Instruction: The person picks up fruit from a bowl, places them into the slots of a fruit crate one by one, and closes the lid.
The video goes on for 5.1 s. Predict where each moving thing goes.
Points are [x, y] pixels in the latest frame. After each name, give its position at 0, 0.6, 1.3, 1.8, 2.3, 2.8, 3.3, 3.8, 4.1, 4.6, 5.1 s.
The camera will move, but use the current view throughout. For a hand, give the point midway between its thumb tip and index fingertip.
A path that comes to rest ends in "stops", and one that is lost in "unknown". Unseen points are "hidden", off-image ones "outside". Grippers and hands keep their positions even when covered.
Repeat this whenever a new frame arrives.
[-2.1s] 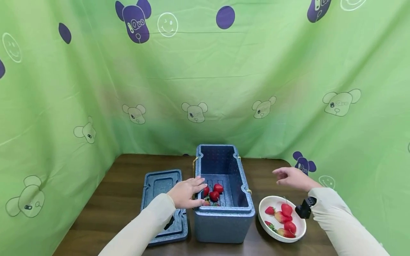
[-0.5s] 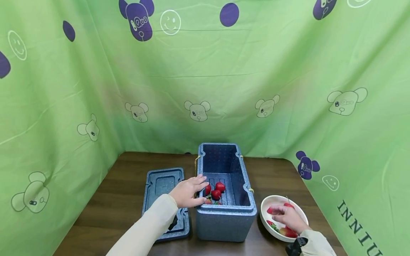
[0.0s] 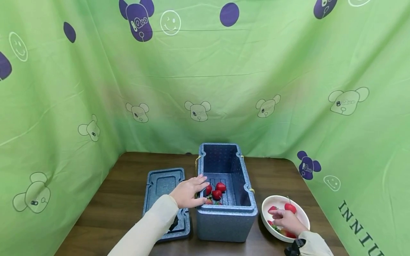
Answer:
small red strawberry: [271, 223] [271, 223] [271, 221] [271, 220] [273, 211] [277, 198] [274, 191] [269, 182] [262, 175] [248, 169] [233, 166]
right hand: [282, 219] [280, 221] [278, 222] [280, 222] [284, 212] [286, 198] [284, 190] [279, 182] [271, 175] [257, 168] [244, 165]

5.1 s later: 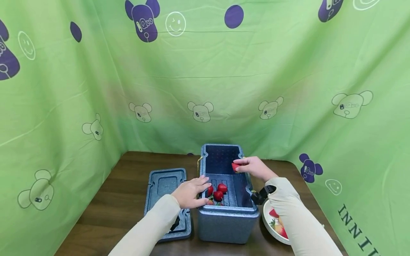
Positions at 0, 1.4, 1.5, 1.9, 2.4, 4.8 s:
small red strawberry: [236, 167] [217, 176] [217, 176] [215, 196] stops
right hand: [246, 166] [226, 176] [226, 176] [227, 176] [235, 171] [292, 224]

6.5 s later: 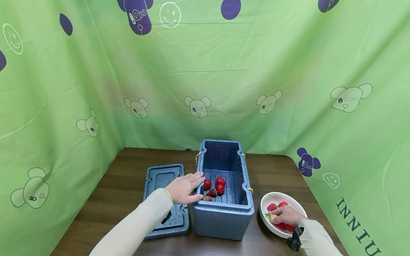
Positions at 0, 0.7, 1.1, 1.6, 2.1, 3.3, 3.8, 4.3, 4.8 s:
yellow-red strawberry with green leaves: [276, 220] [274, 194] [264, 177] [254, 170] [242, 166] [223, 168] [220, 170] [220, 172] [218, 177]
right hand: [283, 219] [280, 192] [270, 176] [260, 168] [249, 163] [230, 165] [226, 168] [226, 171] [225, 176]

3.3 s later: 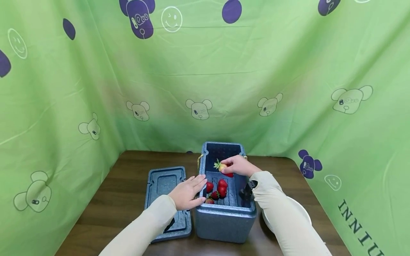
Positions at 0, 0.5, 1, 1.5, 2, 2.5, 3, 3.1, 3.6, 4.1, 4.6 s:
yellow-red strawberry with green leaves: [226, 170] [222, 172] [222, 174] [221, 180] [217, 190] [219, 204] hidden hidden hidden hidden hidden
right hand: [232, 167] [228, 170] [228, 173] [227, 178] [227, 179] [238, 169] [261, 171] [267, 174] [296, 189] [293, 207] [291, 216]

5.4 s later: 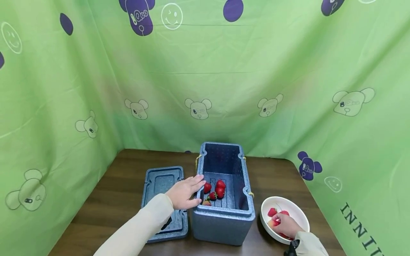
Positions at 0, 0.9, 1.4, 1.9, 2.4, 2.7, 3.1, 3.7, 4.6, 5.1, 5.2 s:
yellow-red fruit with thin stem: [274, 223] [281, 205] [276, 191] [270, 182] [261, 171] [249, 164] [234, 160] [219, 164] [216, 175] stops
right hand: [283, 225] [289, 205] [284, 191] [279, 181] [269, 169] [257, 163] [242, 158] [227, 165] [225, 177] stops

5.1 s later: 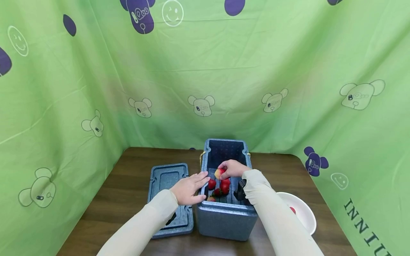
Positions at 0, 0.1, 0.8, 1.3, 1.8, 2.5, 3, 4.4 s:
yellow-red fruit with thin stem: [220, 173] [220, 173] [222, 202] stops
right hand: [230, 175] [230, 175] [230, 173] [235, 165] [259, 163] [296, 184] [299, 198] unknown

